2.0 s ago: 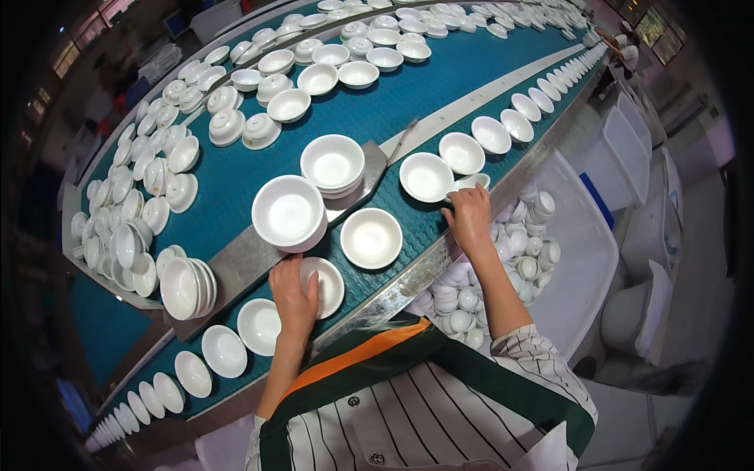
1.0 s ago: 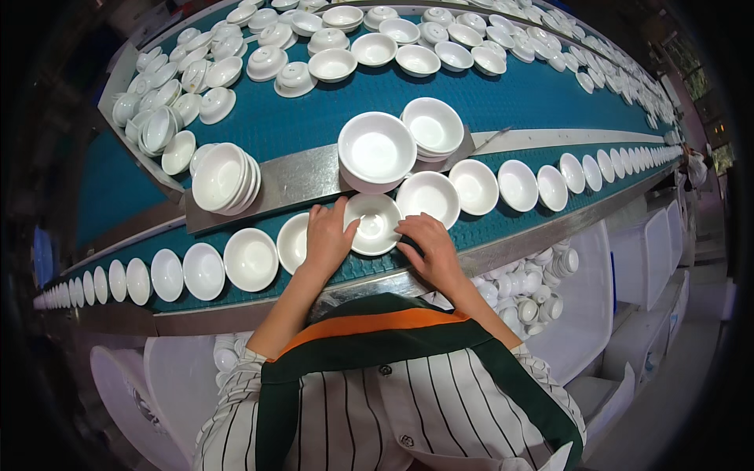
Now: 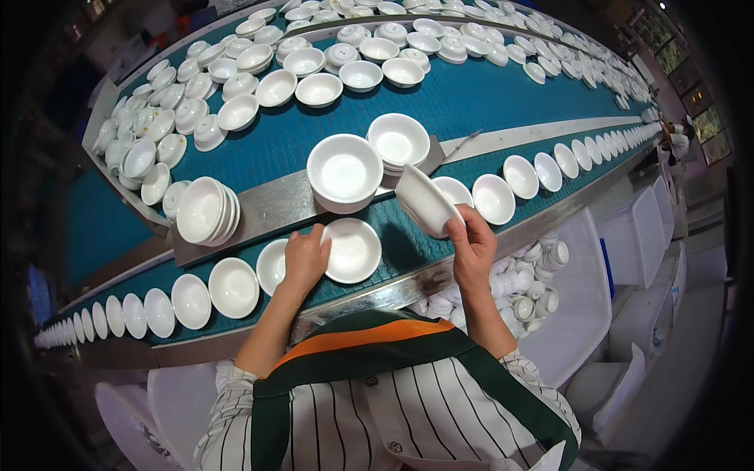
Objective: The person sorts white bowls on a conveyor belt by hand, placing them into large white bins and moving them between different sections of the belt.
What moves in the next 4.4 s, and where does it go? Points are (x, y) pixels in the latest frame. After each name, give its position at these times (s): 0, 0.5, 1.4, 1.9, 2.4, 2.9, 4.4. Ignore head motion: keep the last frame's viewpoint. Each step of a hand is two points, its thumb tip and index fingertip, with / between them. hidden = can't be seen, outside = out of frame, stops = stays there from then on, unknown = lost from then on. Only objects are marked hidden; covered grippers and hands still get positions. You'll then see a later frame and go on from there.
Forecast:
large white bowl: (428, 203) (406, 144) (431, 144) (431, 144) (431, 144) hidden hidden
left hand: (328, 242)/(321, 236) (358, 230)/(349, 221) (384, 223)/(368, 212) (392, 261)/(377, 250) outside outside unknown
right hand: (442, 221)/(438, 210) (433, 183)/(428, 169) (452, 214)/(453, 197) (482, 217)/(479, 202) (435, 410)/(426, 413) outside unknown

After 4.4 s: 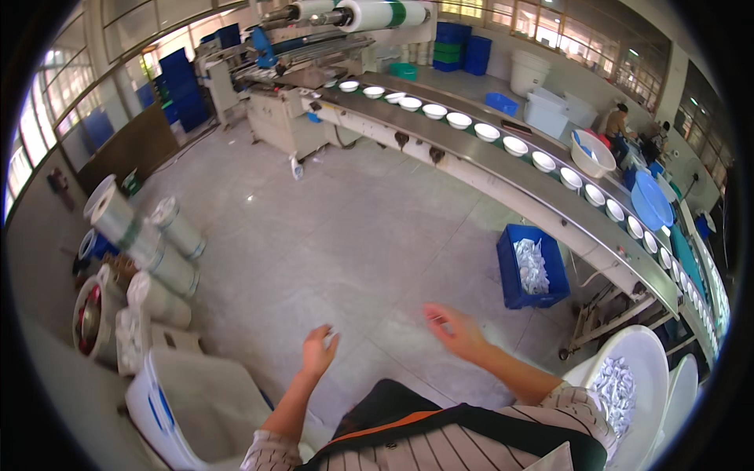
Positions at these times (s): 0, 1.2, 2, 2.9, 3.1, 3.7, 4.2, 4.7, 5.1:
white bowl: hidden (396, 115) (423, 109) (403, 134) (383, 141) (283, 196) (252, 200) (247, 185) (241, 174)
left hand: (337, 339)/(329, 330) (352, 97)/(350, 96) (418, 98)/(422, 103) (388, 130)/(404, 140) (368, 138)/(387, 145) (270, 202)/(289, 197) (239, 202)/(252, 196) (240, 185)/(248, 182) (240, 168)/(247, 169)
right hand: (433, 326)/(429, 308) (401, 124)/(398, 118) (435, 106)/(438, 108) (413, 116)/(413, 123) (385, 123)/(387, 128) (280, 180)/(278, 181) (256, 190)/(265, 198) (249, 179)/(257, 183) (242, 171)/(250, 175)

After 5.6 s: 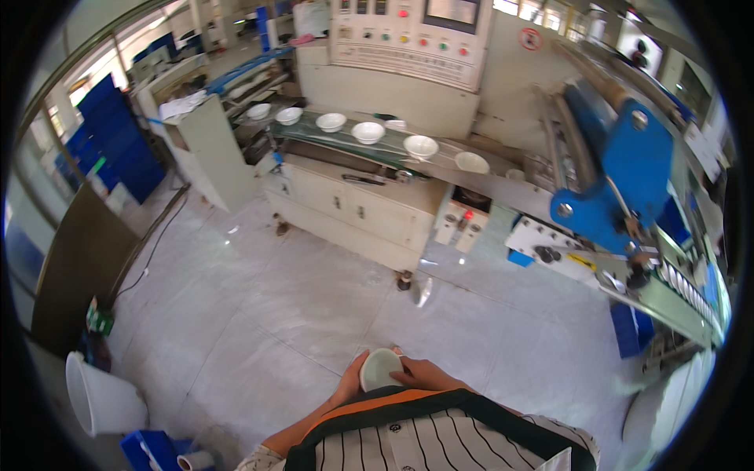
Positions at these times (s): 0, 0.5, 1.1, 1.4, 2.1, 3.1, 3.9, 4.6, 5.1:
white bowl: (382, 372) (389, 315) (380, 300) (376, 297) (373, 301) (362, 327) (450, 441) (591, 460) hidden
left hand: (365, 351)/(388, 356) (373, 292)/(394, 302) (370, 271)/(388, 286) (365, 272)/(383, 285) (361, 277)/(379, 287) (358, 296)/(372, 309) (463, 422)/(466, 429) (613, 446)/(601, 459) unknown
right hand: (392, 376)/(399, 371) (398, 316)/(402, 313) (389, 302)/(395, 301) (383, 298)/(391, 298) (377, 294)/(376, 295) (367, 323)/(373, 321) (467, 439)/(467, 432) (596, 469)/(591, 466) unknown

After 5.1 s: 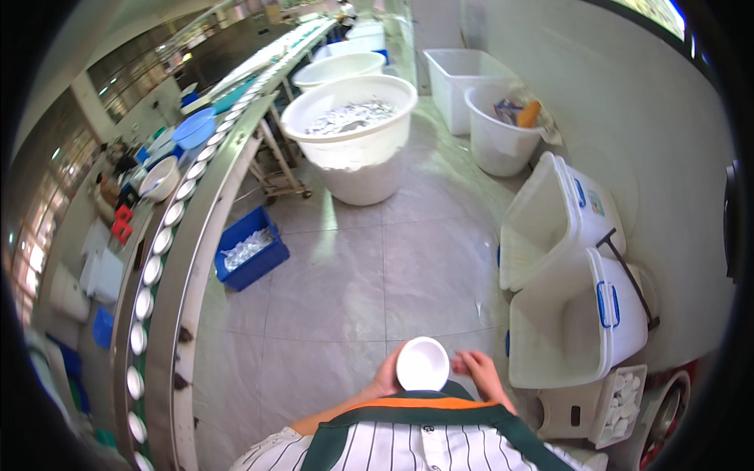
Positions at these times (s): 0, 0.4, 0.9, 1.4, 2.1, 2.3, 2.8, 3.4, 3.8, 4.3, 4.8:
white bowl: (423, 365) (391, 240) (441, 140) (425, 99) (432, 67) (419, 60) (394, 53) (383, 49) (371, 47) (356, 48) (328, 55)
left hand: (401, 342)/(421, 345) (372, 226)/(388, 224) (432, 129)/(444, 134) (412, 92)/(421, 95) (423, 63)/(429, 63) (410, 55)/(416, 56) (385, 51)/(389, 51) (376, 49)/(379, 48) (364, 46)/(367, 45) (349, 47)/(350, 47) (336, 55)/(335, 57)
right hand: (461, 354)/(453, 356) (420, 224)/(420, 216) (459, 152)/(458, 156) (431, 96)/(431, 100) (431, 67)/(432, 73) (419, 58)/(418, 64) (395, 51)/(393, 56) (384, 48)/(383, 52) (371, 46)/(370, 50) (355, 49)/(353, 52) (329, 53)/(328, 56)

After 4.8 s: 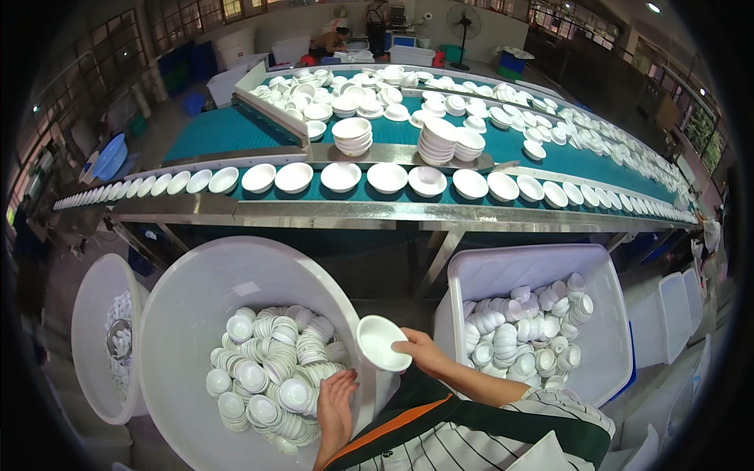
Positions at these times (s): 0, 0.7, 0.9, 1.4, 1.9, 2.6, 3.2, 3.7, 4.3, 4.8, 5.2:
large white bowl: (441, 131) (441, 131) (441, 131) (441, 131) (441, 146) (446, 204) stops
stack of large white bowls: (437, 145) (437, 145) (437, 145) (437, 145) (437, 163) (441, 215) stops
white bowl: (383, 343) (347, 143) (344, 208) stops
left hand: (321, 381)/(343, 373) (364, 300)/(374, 297) (362, 286)/(371, 284) (434, 172)/(425, 170) (427, 159)/(415, 159) (466, 215)/(465, 200) (469, 215)/(470, 204) (491, 218)/(490, 208) (520, 221)/(519, 205) (551, 217)/(549, 204) (563, 217)/(563, 202)
right hand: (393, 345)/(386, 340) (361, 144)/(366, 133) (396, 166)/(388, 160) (485, 174)/(477, 180) (452, 168)/(449, 169) (541, 220)/(537, 219) (533, 228)/(535, 222) (555, 231)/(558, 224) (577, 230)/(582, 221) (581, 242)/(580, 233) (598, 233)/(601, 225)

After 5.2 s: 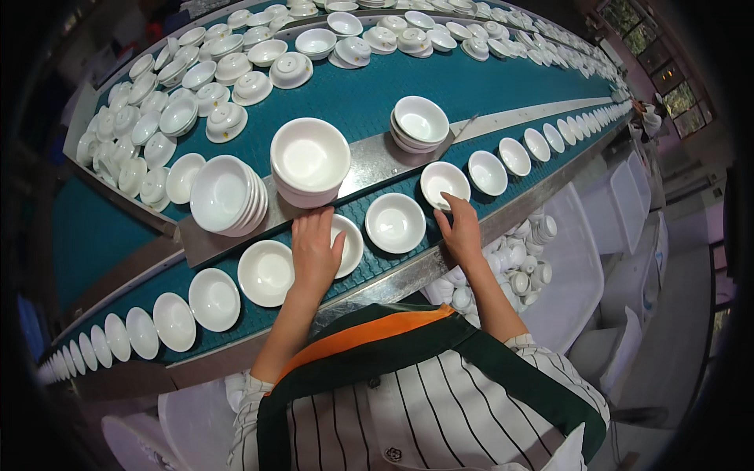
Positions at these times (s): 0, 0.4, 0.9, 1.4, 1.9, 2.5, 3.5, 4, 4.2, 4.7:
white bowl: (421, 120) (421, 120) (421, 120) (421, 120) (421, 120) (421, 120) (540, 95) (557, 104) (542, 147) (532, 156)
left hand: (340, 234)/(331, 210) (365, 227)/(357, 210) (408, 211)/(397, 192) (408, 197)/(403, 180) (431, 196)/(426, 181) (475, 183)/(463, 167) (508, 157)/(501, 142) (509, 149)/(503, 143) (534, 140)/(522, 137) (532, 141)/(526, 131)
right hand: (437, 214)/(441, 198) (427, 223)/(430, 213) (465, 199)/(464, 189) (489, 180)/(490, 168) (490, 184)/(488, 177) (505, 175)/(505, 168) (546, 116)/(547, 106) (571, 109)/(568, 110) (552, 158)/(554, 151) (556, 165)/(555, 158)

